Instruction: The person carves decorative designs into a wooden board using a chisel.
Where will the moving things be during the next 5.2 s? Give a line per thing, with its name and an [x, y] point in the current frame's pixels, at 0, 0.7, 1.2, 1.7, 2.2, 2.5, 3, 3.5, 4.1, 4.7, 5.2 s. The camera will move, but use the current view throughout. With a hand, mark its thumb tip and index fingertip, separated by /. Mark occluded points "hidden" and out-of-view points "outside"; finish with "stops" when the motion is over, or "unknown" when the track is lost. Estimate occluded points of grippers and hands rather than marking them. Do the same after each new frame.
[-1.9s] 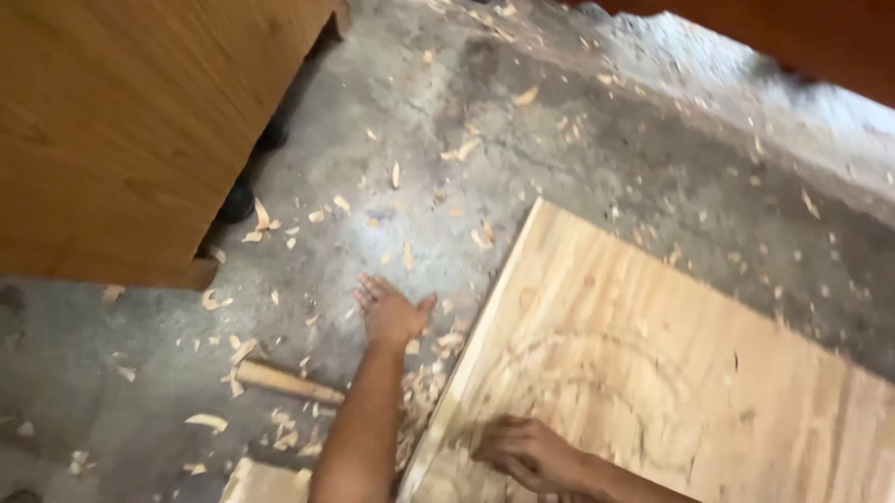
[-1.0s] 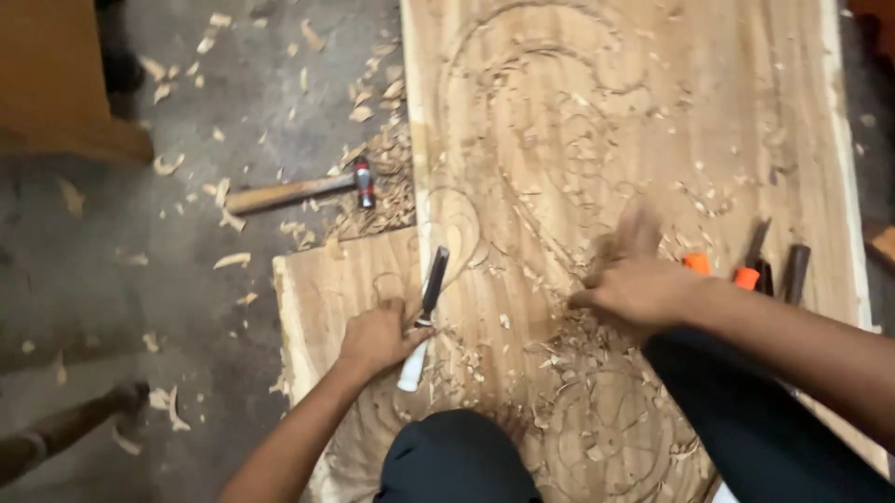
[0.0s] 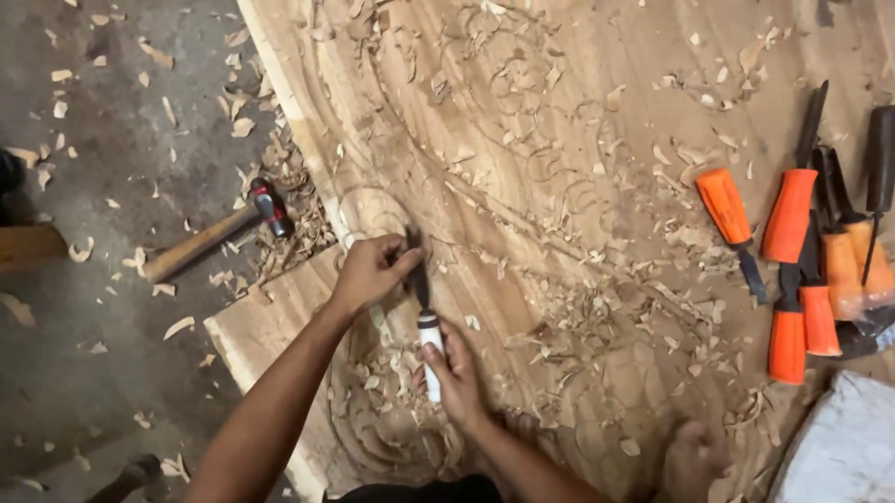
white-handled chisel: [427, 316] [422, 316] [425, 318] [425, 318] [415, 323] [410, 323] [399, 289] [406, 325] [405, 320] [402, 312] [402, 322]
left hand: [422, 257]/[415, 261] [418, 262]/[405, 273] [422, 260]/[408, 272] [415, 260]/[401, 277] [416, 273]/[406, 283] [412, 268]/[407, 279] [381, 222]/[382, 232] [412, 272]/[397, 284] [407, 267]/[393, 276] [405, 266]/[397, 275] [411, 272]/[388, 282]
right hand: [425, 346]/[427, 318] [431, 352]/[433, 318] [431, 356]/[435, 322] [432, 358]/[435, 324] [416, 363]/[423, 330] [411, 361]/[418, 329] [398, 332]/[409, 294] [404, 366]/[415, 330] [402, 361]/[411, 327] [394, 357]/[408, 323] [391, 367]/[408, 332]

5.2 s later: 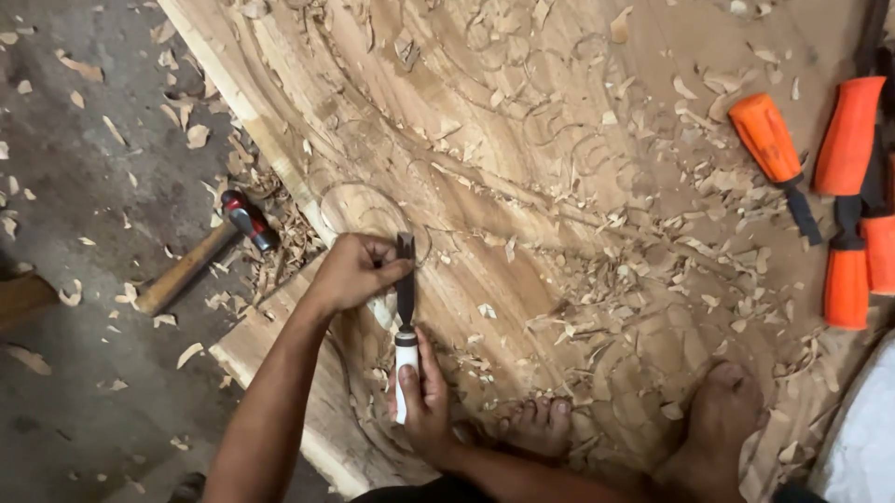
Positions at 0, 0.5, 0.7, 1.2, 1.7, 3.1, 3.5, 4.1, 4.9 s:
white-handled chisel: [406, 328] [410, 327] [409, 326] [404, 329] [411, 327] [416, 331] [472, 294] [438, 325] [435, 318]
left hand: [407, 269]/[384, 284] [408, 269]/[396, 282] [406, 268]/[398, 278] [406, 265]/[387, 285] [404, 271]/[396, 284] [406, 271]/[408, 278] [416, 274]/[426, 275] [415, 269]/[428, 275] [410, 260]/[423, 260]
right hand: [403, 372]/[416, 330] [411, 372]/[421, 333] [407, 370]/[417, 328] [402, 363]/[411, 321] [410, 372]/[417, 332] [412, 375]/[429, 331] [484, 330]/[467, 314] [452, 358]/[449, 316] [444, 349]/[440, 308]

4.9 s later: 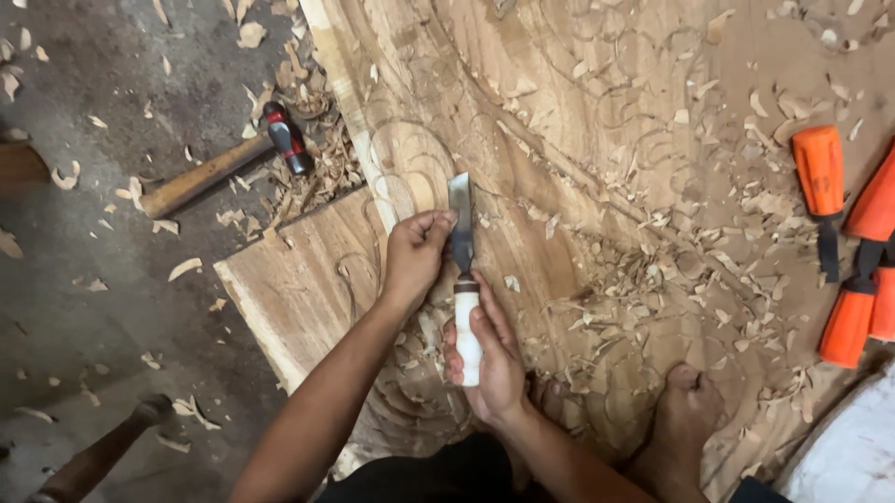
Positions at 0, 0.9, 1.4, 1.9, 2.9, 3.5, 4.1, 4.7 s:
white-handled chisel: [466, 279] [498, 265] [469, 288] [467, 289] [473, 276] [478, 272] [481, 250] [488, 229]
left hand: [449, 218]/[460, 220] [428, 217]/[448, 226] [455, 236]/[465, 251] [449, 234]/[463, 238] [452, 225]/[462, 223] [457, 221]/[466, 217] [458, 203]/[471, 214] [461, 194]/[476, 195]
right hand: [477, 309]/[474, 271] [499, 306]/[500, 260] [482, 319]/[479, 280] [479, 318]/[474, 281] [484, 307]/[478, 268] [490, 300]/[484, 259] [494, 281]/[488, 241] [507, 258]/[495, 220]

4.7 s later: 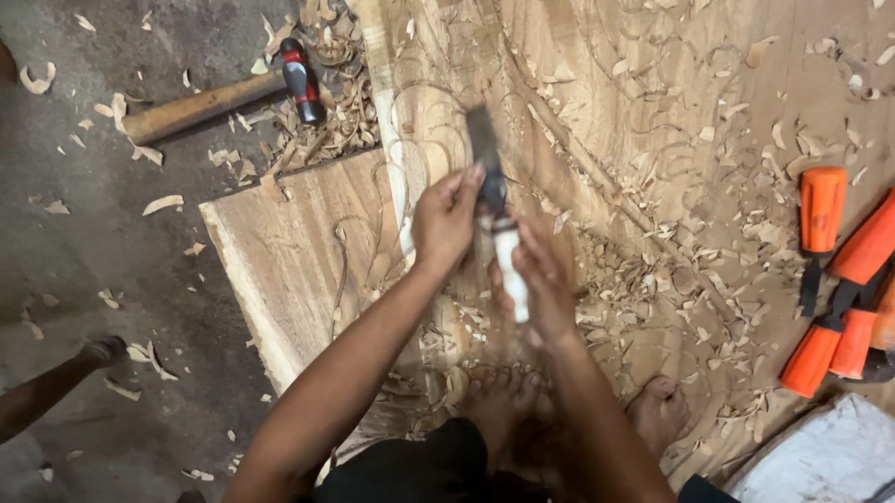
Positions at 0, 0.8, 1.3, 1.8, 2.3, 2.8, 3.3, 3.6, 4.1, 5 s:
white-handled chisel: [501, 215] [485, 256] [489, 253] [492, 238] [499, 228] [506, 206] [582, 203] [516, 243] [445, 264] [440, 216]
left hand: [479, 176]/[492, 179] [467, 211]/[482, 210] [468, 207]/[480, 205] [472, 194]/[489, 197] [475, 188]/[490, 189] [481, 168]/[500, 175] [462, 158]/[461, 109] [457, 215]/[458, 209] [462, 206]/[447, 216] [449, 144]/[446, 153]
right hand: [518, 248]/[509, 208] [497, 288]/[494, 248] [499, 279]/[496, 239] [507, 269]/[503, 229] [516, 262]/[507, 221] [530, 237]/[513, 202] [576, 258]/[564, 231] [493, 289]/[522, 243] [421, 307]/[453, 265] [414, 271]/[450, 227]

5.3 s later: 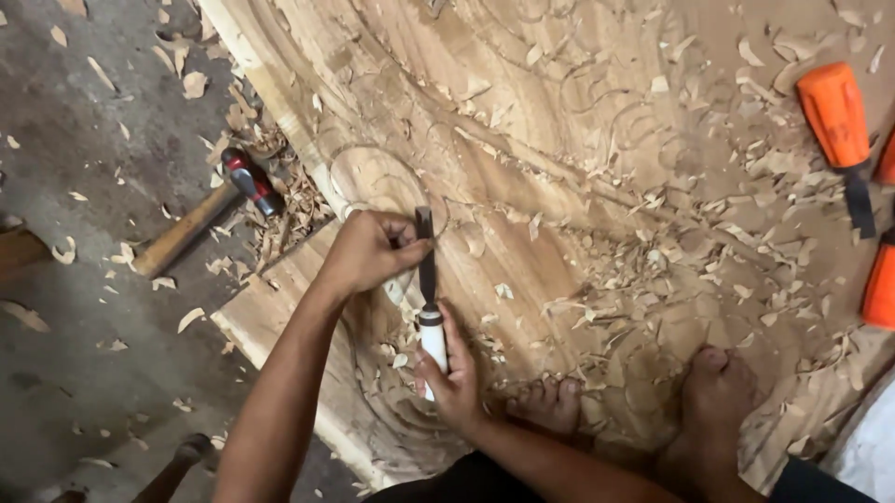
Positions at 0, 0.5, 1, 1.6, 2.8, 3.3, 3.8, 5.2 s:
white-handled chisel: [429, 305] [429, 286] [436, 302] [436, 298] [443, 290] [450, 290] [453, 284] [393, 211]
left hand: [426, 247]/[410, 259] [415, 223]/[413, 233] [430, 246]/[414, 256] [425, 234]/[418, 250] [430, 228]/[418, 244] [434, 232]/[416, 249] [434, 224]/[416, 240] [346, 145]/[344, 171]
right hand: [420, 356]/[441, 303] [422, 334]/[443, 282] [429, 351]/[447, 299] [426, 347]/[443, 295] [438, 336]/[453, 286] [448, 340]/[461, 287] [452, 334]/[465, 280] [426, 284]/[430, 222]

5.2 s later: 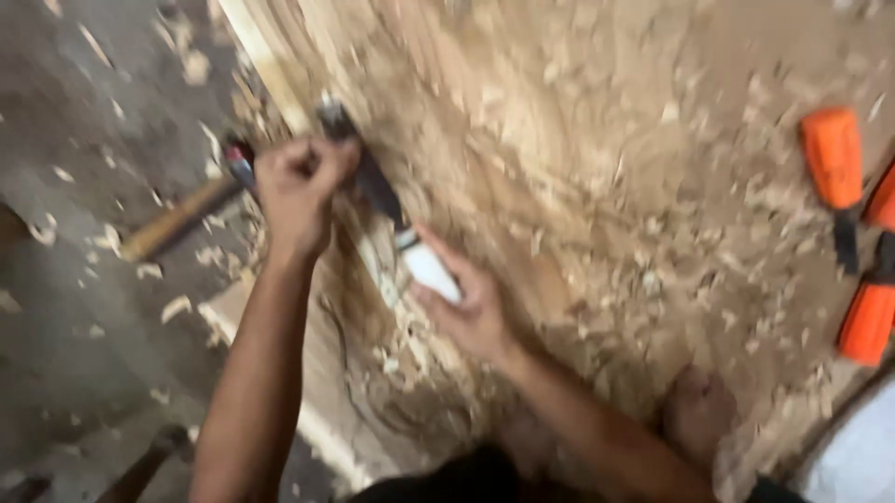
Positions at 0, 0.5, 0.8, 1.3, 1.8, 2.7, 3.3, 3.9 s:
white-handled chisel: [393, 217] [450, 287] [451, 288] [480, 247] [455, 281] [391, 232] [463, 276] [408, 239]
left hand: [351, 145]/[347, 172] [432, 226]/[417, 241] [431, 225]/[413, 243] [422, 213]/[424, 197] [435, 232]/[425, 250] [352, 190]/[353, 206] [436, 223]/[429, 238] [371, 195]/[371, 215]
right hand: [420, 292]/[429, 230] [454, 344]/[465, 288] [455, 338]/[464, 284] [475, 305]/[494, 246] [467, 329]/[474, 276] [430, 300]/[432, 242] [477, 323]/[479, 269] [441, 311]/[442, 252]

